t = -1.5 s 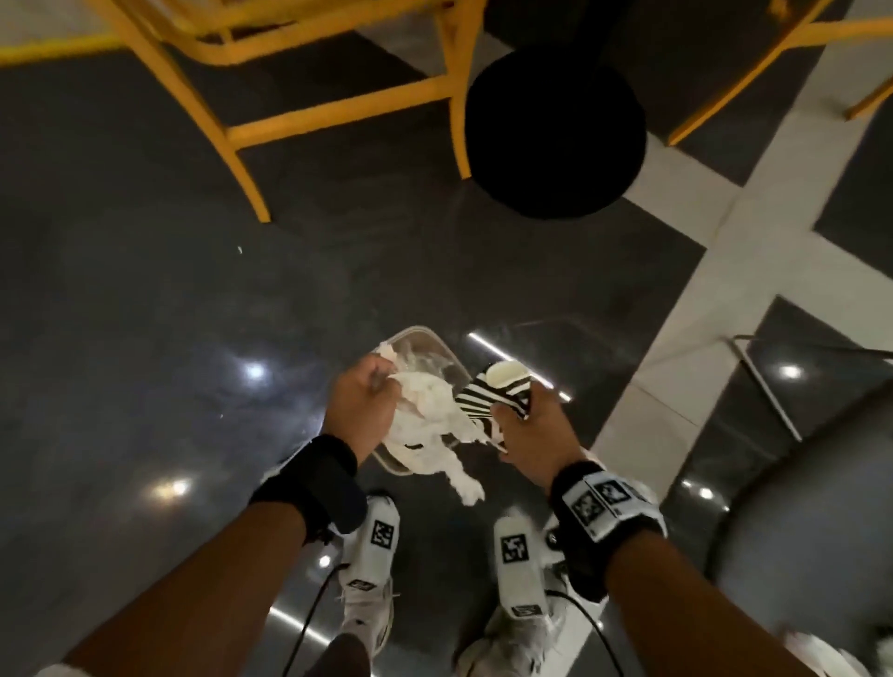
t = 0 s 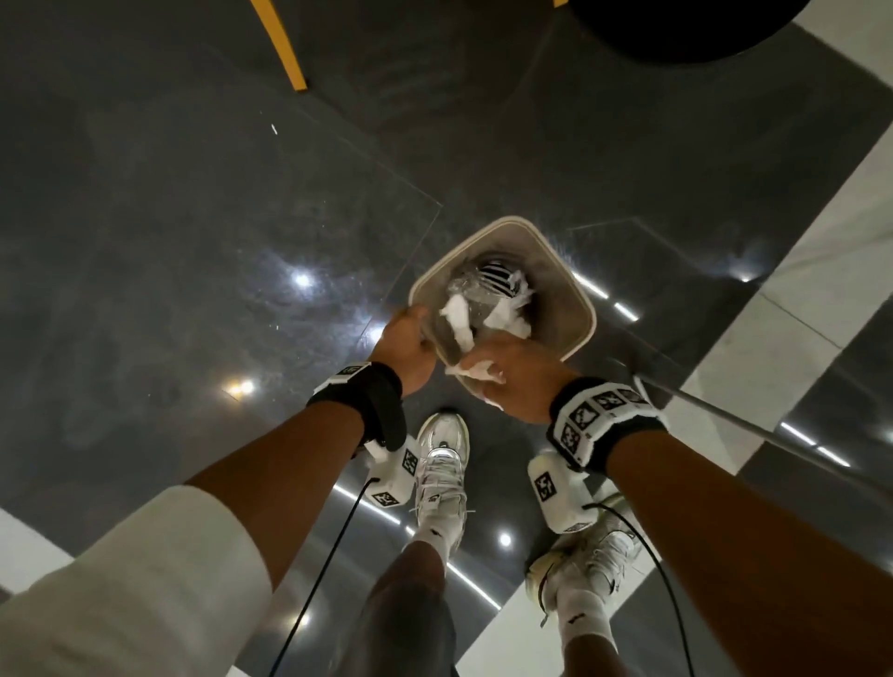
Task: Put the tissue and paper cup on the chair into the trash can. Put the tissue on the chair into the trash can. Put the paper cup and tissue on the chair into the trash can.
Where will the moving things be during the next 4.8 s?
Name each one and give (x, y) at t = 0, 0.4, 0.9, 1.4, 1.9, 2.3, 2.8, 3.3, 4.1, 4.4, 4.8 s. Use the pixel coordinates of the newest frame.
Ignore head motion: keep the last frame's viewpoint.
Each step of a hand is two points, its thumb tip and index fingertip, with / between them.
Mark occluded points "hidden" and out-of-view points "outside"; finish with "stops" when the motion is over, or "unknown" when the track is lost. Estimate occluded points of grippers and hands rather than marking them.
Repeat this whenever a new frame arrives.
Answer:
beige plastic trash can: (502, 304) (518, 320) (524, 337) (528, 314) stops
bunch of white tissue strips: outside outside outside outside outside outside outside (610, 296) (523, 321) (486, 294) (486, 294)
left hand: (433, 344)/(442, 321) (434, 354)/(449, 321) (480, 306)/(488, 303) outside outside outside outside (656, 296)/(671, 267) (532, 320)/(524, 300) (742, 364)/(751, 361) outside
right hand: (479, 387)/(463, 366) (510, 378)/(504, 374) (578, 383)/(565, 365) outside outside outside outside (726, 382)/(703, 407) (584, 359)/(582, 357) (854, 464)/(868, 455) outside

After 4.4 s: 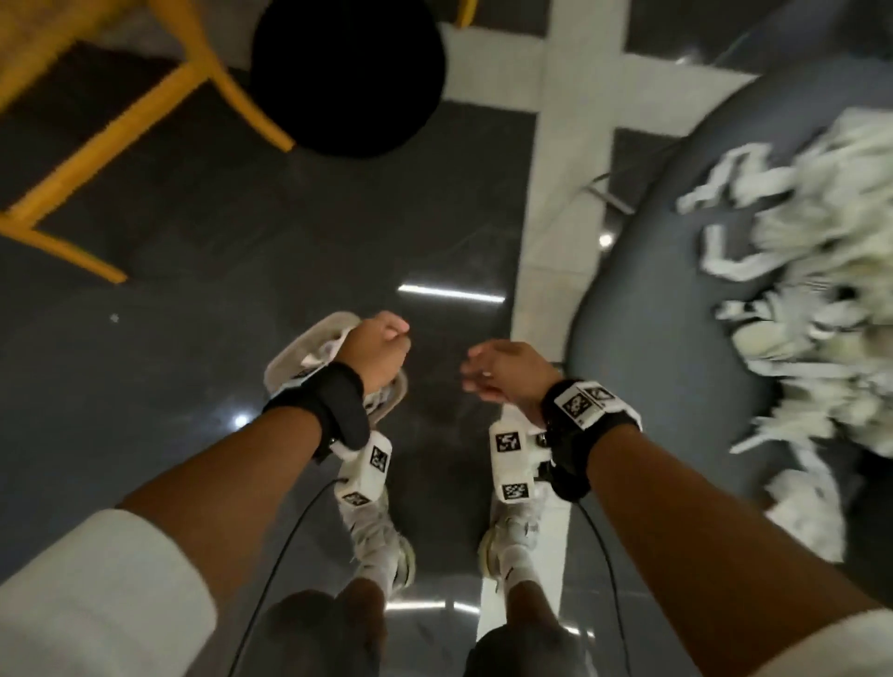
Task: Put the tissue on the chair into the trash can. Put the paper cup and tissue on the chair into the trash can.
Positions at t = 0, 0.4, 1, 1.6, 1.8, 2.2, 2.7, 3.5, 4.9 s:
zebra-striped paper cup: (774, 324) (774, 324) (767, 329) (679, 337) (646, 346) (558, 325) (561, 334) (362, 355) hidden
crumpled white tissue: (802, 412) (802, 412) (767, 412) (718, 380) (670, 377) (624, 350) (678, 347) (387, 379) (448, 352)
left hand: (405, 340)/(412, 336) (764, 337)/(766, 327) (758, 383)/(752, 358) (676, 375)/(664, 358) (659, 398)/(628, 361) (571, 355)/(550, 340) (566, 370)/(547, 353) (375, 377)/(361, 362) (683, 302)/(697, 292)
right hand: (471, 365)/(468, 358) (811, 401)/(803, 405) (786, 508)/(776, 450) (733, 413)/(720, 393) (702, 382)/(687, 360) (648, 329)/(650, 323) (640, 389)/(657, 326) (383, 347)/(382, 333) (755, 371)/(744, 354)

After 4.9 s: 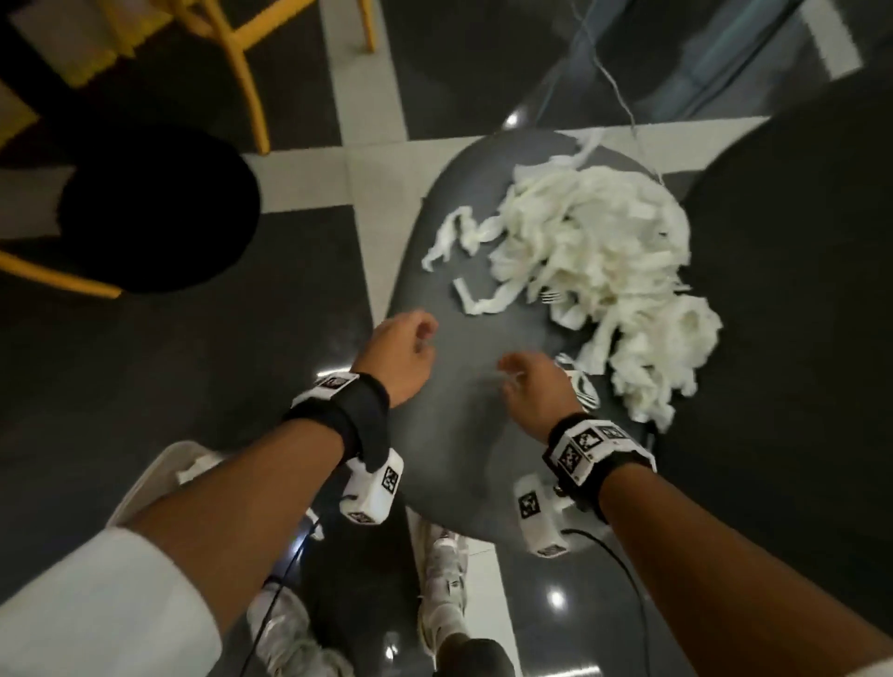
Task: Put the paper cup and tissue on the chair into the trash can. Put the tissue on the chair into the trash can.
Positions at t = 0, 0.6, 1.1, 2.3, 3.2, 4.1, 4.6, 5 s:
beige plastic trash can: (167, 477) (167, 477) (167, 477) (167, 477) (200, 485) (210, 483) (210, 490) (218, 455)
zebra-striped paper cup: (576, 382) (543, 411) (514, 393) (176, 514) (138, 539) (138, 539) (138, 539) hidden
long white tissue strips: (527, 258) (527, 258) (501, 263) (154, 503) (210, 480) stops
small white tissue scrap: hidden (310, 518) (310, 518) (310, 518) (310, 518) (245, 531) (218, 478) hidden
twisted white tissue strip: (452, 235) (452, 235) (469, 263) hidden hidden hidden (475, 296) (475, 296)
left hand: (422, 349)/(434, 337) (485, 306)/(490, 305) (451, 281)/(464, 280) (129, 522)/(142, 509) (150, 547)/(149, 520) (181, 537)/(129, 510) (128, 513)/(115, 479) (278, 365)/(281, 341)
right hand: (505, 386)/(499, 373) (564, 404)/(555, 376) (513, 392)/(527, 365) (168, 508)/(191, 483) (289, 498)/(290, 506) (215, 520)/(215, 526) (225, 496)/(220, 493) (379, 399)/(365, 397)

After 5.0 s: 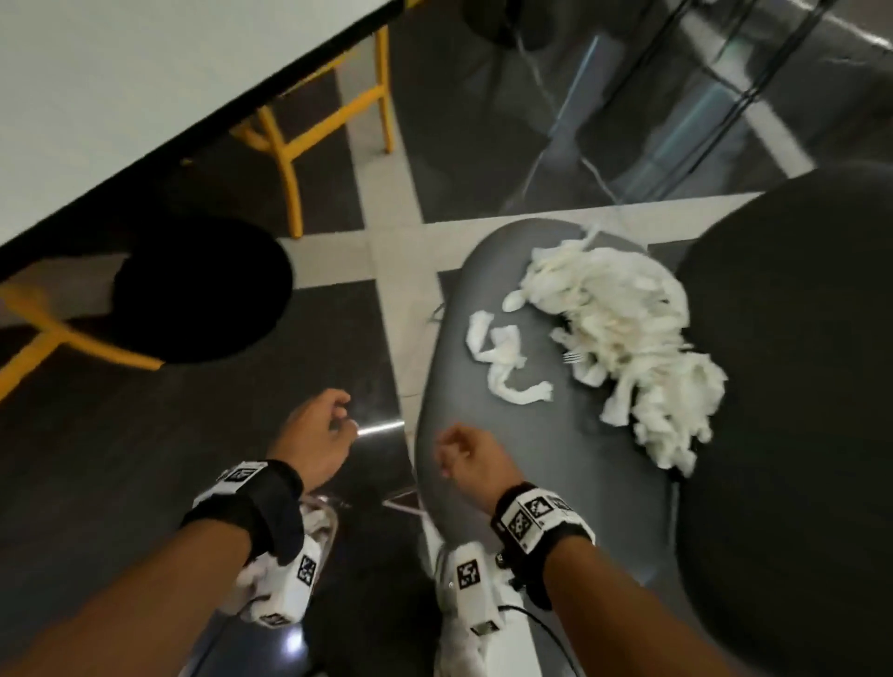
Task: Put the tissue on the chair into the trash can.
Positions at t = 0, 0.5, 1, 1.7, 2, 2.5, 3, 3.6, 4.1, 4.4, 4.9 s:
beige plastic trash can: (304, 537) (304, 537) (304, 537) (304, 537) (304, 537) (304, 537) (228, 561) (240, 488) (251, 432) (251, 432) (246, 493)
large white tissue wad: (621, 290) (619, 289) (594, 305) (396, 405) (278, 483) (270, 521) (262, 547) (253, 436) (253, 436) (253, 436) (273, 492)
twisted white tissue strip: (502, 357) (502, 357) (494, 399) (481, 347) (481, 347) (481, 347) (481, 347) (481, 347) (409, 398) (381, 405) hidden
left hand: (353, 424)/(352, 402) (535, 368)/(533, 324) (502, 375)/(515, 371) (407, 396)/(418, 401) (227, 497)/(231, 510) (266, 546)/(263, 523) (197, 566)/(187, 535) (203, 505)/(202, 499) (212, 427)/(211, 424) (216, 450)/(216, 436) (236, 511)/(236, 507)
right hand: (442, 452)/(430, 450) (636, 315)/(640, 296) (624, 315)/(625, 324) (403, 390)/(397, 390) (334, 474)/(353, 483) (296, 516)/(299, 519) (274, 550)/(284, 539) (318, 421)/(321, 427) (366, 426)/(374, 426) (351, 397)/(363, 401) (281, 520)/(275, 494)

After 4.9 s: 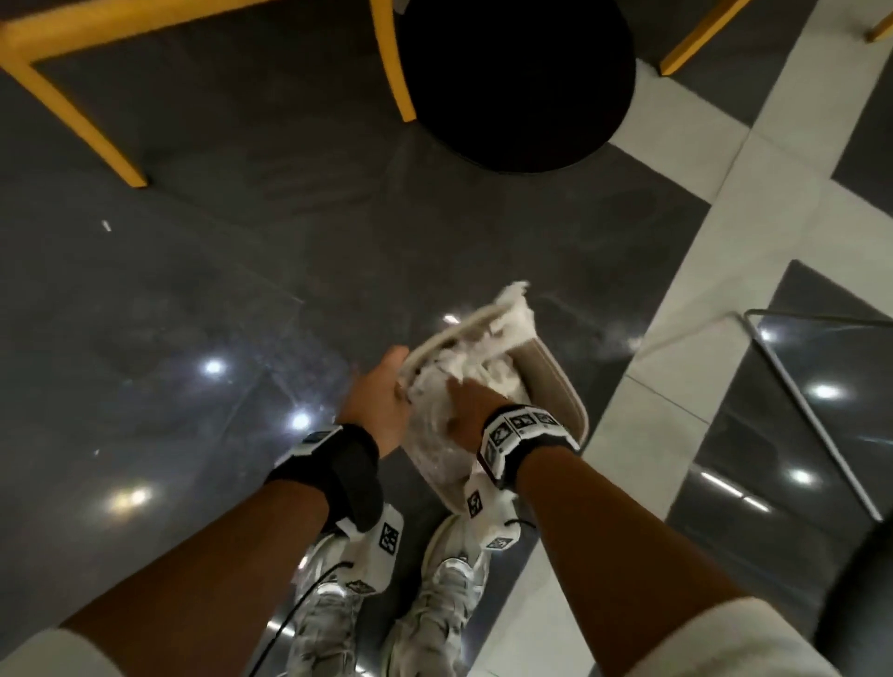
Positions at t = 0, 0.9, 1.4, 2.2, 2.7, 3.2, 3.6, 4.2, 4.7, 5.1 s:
beige plastic trash can: (491, 405) (476, 416) (481, 429) (501, 417) stops
large white tissue wad: (458, 384) (441, 405) (459, 427) hidden hidden hidden (469, 385) (469, 385) hidden hidden
big bundle of white tissue: outside outside outside outside outside outside outside (825, 612) (689, 498) (521, 473)
left hand: (419, 382)/(422, 375) (379, 390)/(399, 381) (411, 381)/(401, 345) outside outside outside outside outside (875, 544)/outside (629, 502)/(674, 519)
right hand: (444, 425)/(449, 380) (448, 426)/(449, 416) (489, 427)/(484, 395) outside outside unknown

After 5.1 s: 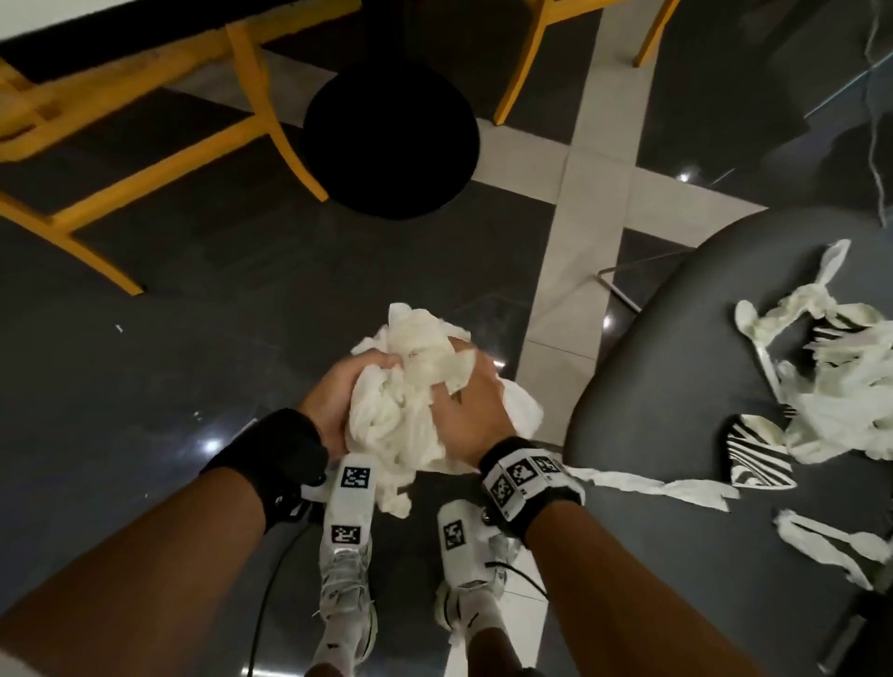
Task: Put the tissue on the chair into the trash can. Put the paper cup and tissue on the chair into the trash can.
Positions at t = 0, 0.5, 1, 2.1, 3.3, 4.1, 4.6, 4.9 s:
beige plastic trash can: (402, 371) (402, 371) (402, 371) (404, 393) (416, 395) stops
zebra-striped paper cup: (759, 454) (759, 454) (759, 454) (759, 454) (759, 454) (751, 460) (714, 455) (635, 424)
tissue scrap with plastic spoon: (830, 544) hidden hidden hidden hidden (764, 519) (734, 510) (664, 436)
left hand: (400, 359)/(427, 365) (372, 370)/(368, 356) (402, 415)/(399, 380) (342, 383)/(348, 374) (367, 389)/(363, 370) (772, 502)/(804, 441) (743, 484)/(754, 431) (650, 452)/(656, 387)
right hand: (417, 368)/(419, 341) (437, 405)/(427, 415) (409, 403)/(405, 360) (397, 392)/(395, 384) (430, 402)/(423, 365) (839, 547)/(845, 507) (813, 531)/(806, 524) (693, 427)/(706, 439)

